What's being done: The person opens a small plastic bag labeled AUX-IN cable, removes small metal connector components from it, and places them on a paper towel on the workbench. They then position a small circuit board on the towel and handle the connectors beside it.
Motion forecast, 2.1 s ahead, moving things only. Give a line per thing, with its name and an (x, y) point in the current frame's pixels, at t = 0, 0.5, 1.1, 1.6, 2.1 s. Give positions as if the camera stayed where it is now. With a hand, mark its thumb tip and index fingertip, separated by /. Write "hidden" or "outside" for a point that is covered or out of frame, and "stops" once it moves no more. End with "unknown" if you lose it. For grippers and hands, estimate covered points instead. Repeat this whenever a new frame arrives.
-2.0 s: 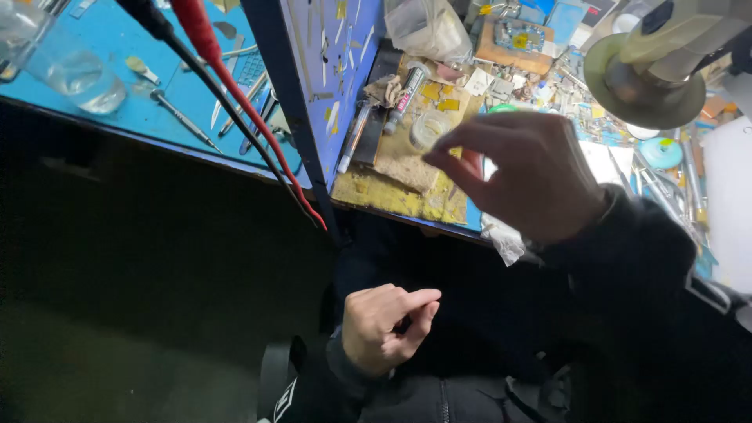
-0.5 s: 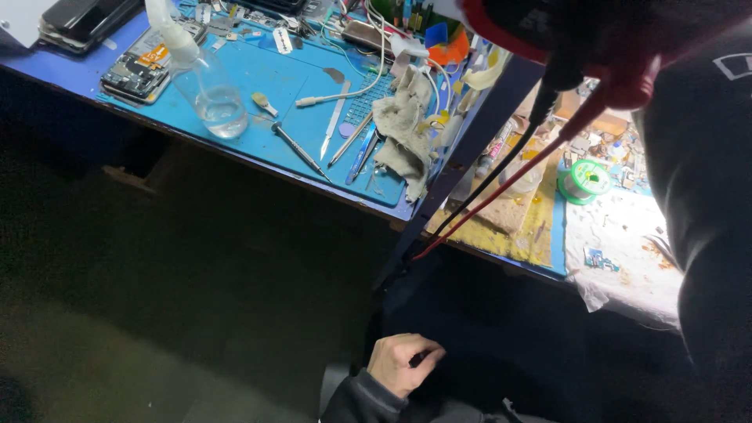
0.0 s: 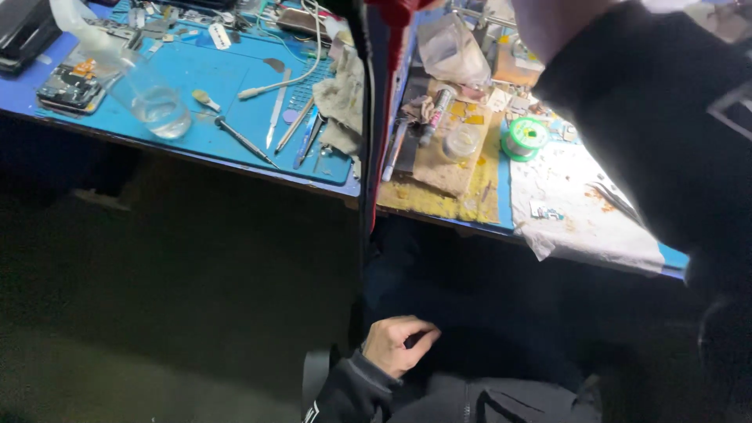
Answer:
blue and clear AUX-IN cable bag: hidden (606, 252) (581, 255) (577, 245) (577, 250)
left hand: (434, 336)/(432, 332) (519, 297)/(527, 264) (537, 269)/(548, 273) (548, 271)/(556, 275) (557, 284)/(560, 283)

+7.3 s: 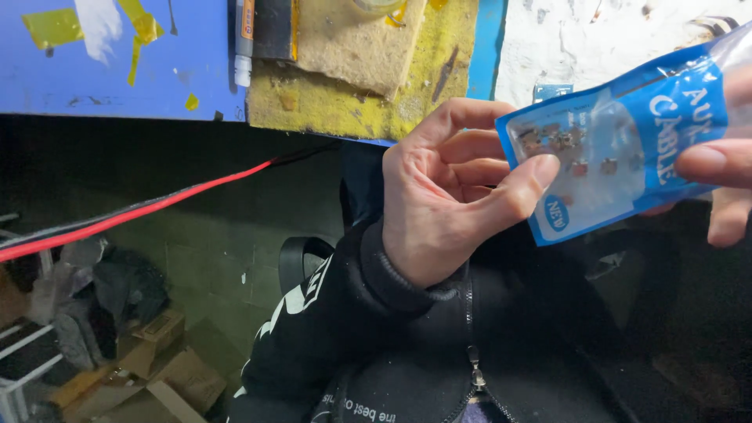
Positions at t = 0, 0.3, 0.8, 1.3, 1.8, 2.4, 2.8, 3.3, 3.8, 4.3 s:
blue and clear AUX-IN cable bag: (635, 143) (635, 142) (639, 146) (674, 119) (638, 113) (495, 122) (499, 66) (540, 66) (535, 47) (550, 41)
left hand: (542, 174)/(524, 119) (549, 165)/(528, 128) (549, 165)/(538, 127) (546, 156)/(559, 113) (508, 146)/(537, 97) (410, 88)/(484, 32) (475, 9)/(517, 1) (408, 17)/outside outside (608, 51)/outside

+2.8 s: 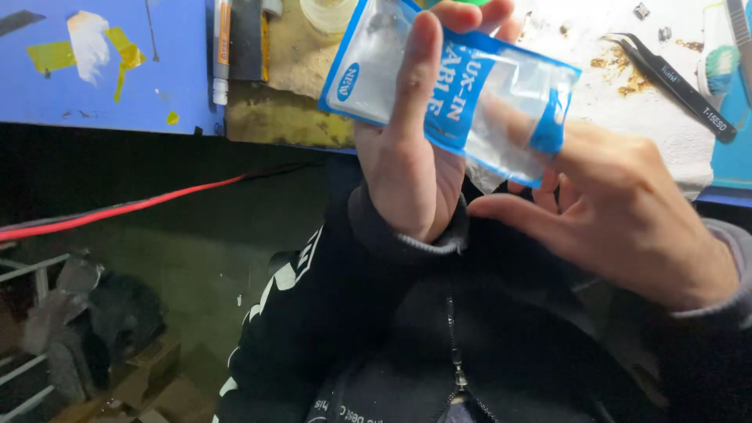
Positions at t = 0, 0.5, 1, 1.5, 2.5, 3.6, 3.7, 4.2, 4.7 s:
blue and clear AUX-IN cable bag: (450, 92) (481, 90) (466, 74) (469, 68) (413, 55) (442, 56) (448, 58) (456, 67) (476, 78)
clear connector strip with orange label: hidden hidden hidden hidden (458, 86) (480, 90) (489, 93) (491, 97) (485, 97)
short clear strip of metal connectors: hidden hidden hidden hidden (528, 98) hidden hidden (629, 143) (628, 137)
left hand: (419, 47)/(457, 41) (372, 55)/(464, 38) (402, 28)/(457, 35) (504, 73)/(465, 4) (348, 41)/(419, 21) (374, 25)/(443, 20) (384, 27)/(451, 27) (396, 40)/(464, 43) (401, 53)/(503, 63)
right hand: (487, 216)/(509, 146) (541, 162)/(549, 90) (554, 159)/(556, 92) (632, 46)/(545, 16) (557, 97)/(523, 43) (611, 106)/(613, 87) (619, 113)/(627, 93) (551, 130)/(544, 84) (524, 144)/(524, 137)

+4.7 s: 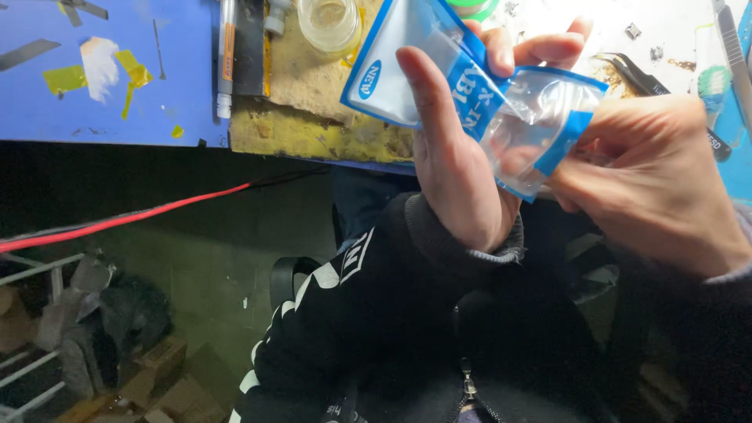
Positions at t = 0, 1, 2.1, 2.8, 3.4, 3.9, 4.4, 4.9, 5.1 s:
blue and clear AUX-IN cable bag: (472, 96) (458, 95) (380, 92) (377, 82) (390, 129) (395, 137) (382, 125) (371, 83) (386, 74)
clear connector strip with orange label: (481, 116) (472, 116) (405, 113) (405, 111) (427, 160) (435, 169) (418, 157) (400, 112) (414, 100)
short clear strip of metal connectors: (622, 157) (620, 146) hidden hidden hidden hidden (645, 111) stops
small metal connector: hidden hidden (574, 123) (574, 123) (568, 119) (563, 126) (584, 102) stops
left hand: (398, 74)/(498, 83) (387, 62)/(476, 95) (308, 73)/(389, 61) (318, 72)/(397, 57) (352, 83)/(391, 78) (355, 95)/(394, 94) (362, 97)/(401, 99) (355, 60)/(445, 69) (342, 56)/(439, 64)
right hand: (521, 161)/(521, 153) (536, 149)/(527, 110) (665, 114)/(678, 59) (609, 134)/(617, 106) (581, 129)/(579, 114) (581, 136)/(575, 116) (674, 135)/(671, 115) (652, 107)/(659, 101) (661, 151)/(654, 138)

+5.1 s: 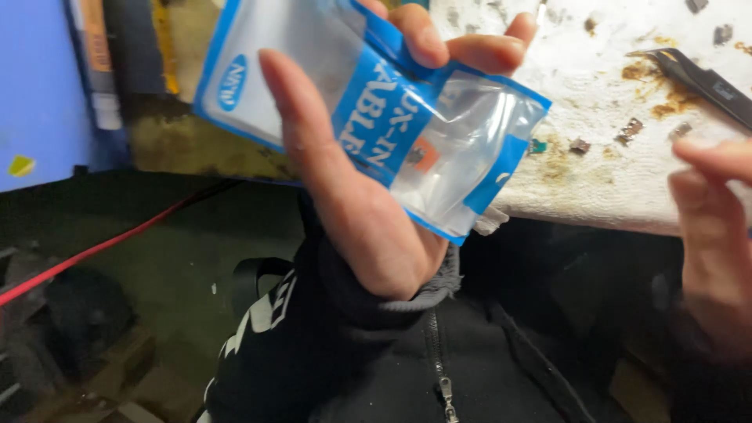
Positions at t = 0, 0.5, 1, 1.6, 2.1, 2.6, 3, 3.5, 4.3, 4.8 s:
blue and clear AUX-IN cable bag: (374, 118) (385, 128) (400, 157) (441, 178) (346, 179) (422, 166) (428, 161) (441, 165) (435, 177) (403, 156)
clear connector strip with orange label: (412, 153) (410, 160) hidden hidden (368, 177) (444, 183) hidden hidden hidden (457, 201)
left hand: (309, 90)/(447, 104) (271, 124)/(406, 157) (294, 168)/(442, 178) (354, 246)/(439, 94) (242, 174)/(305, 127) (309, 162)/(386, 117) (317, 164)/(417, 118) (332, 167)/(428, 123) (336, 188)/(461, 65) (269, 137)/(353, 109)
right hand: (696, 199)/(688, 181) (489, 191)/(473, 150) (456, 225)/(461, 208) (506, 201)/(501, 205) (535, 189)/(527, 179) (512, 226)/(482, 199) (472, 189)/(485, 177) (509, 190)/(501, 173) (474, 194)/(491, 183) (517, 187)/(512, 178)

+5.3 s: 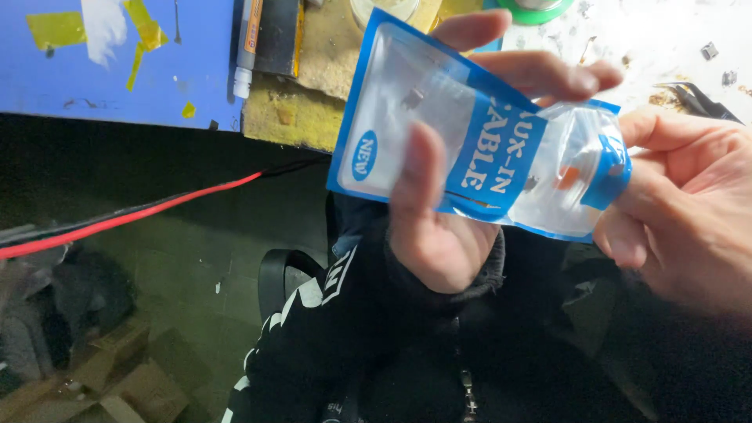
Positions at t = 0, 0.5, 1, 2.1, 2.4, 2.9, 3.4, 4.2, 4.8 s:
blue and clear AUX-IN cable bag: (482, 147) (432, 112) (408, 116) (465, 137) (464, 142) (439, 138) (408, 112) (418, 101) (445, 135)
clear connector strip with orange label: (552, 174) (565, 164) (575, 164) (593, 176) (597, 179) (612, 197) (672, 182) (677, 127) (677, 127)
left hand: (406, 131)/(495, 54) (395, 104)/(462, 86) (375, 100)/(437, 76) (546, 155)/(517, 104) (549, 164)/(529, 119) (516, 143)/(491, 103) (455, 118)/(440, 71) (470, 119)/(441, 59) (452, 129)/(460, 49)
right hand: (592, 170)/(582, 168) (611, 152)/(615, 177) (632, 156)/(638, 185) (647, 230)/(620, 212) (651, 239)/(632, 216) (628, 259)/(657, 232) (746, 200)/(733, 220) outside/(751, 145) (538, 236)/(510, 214)

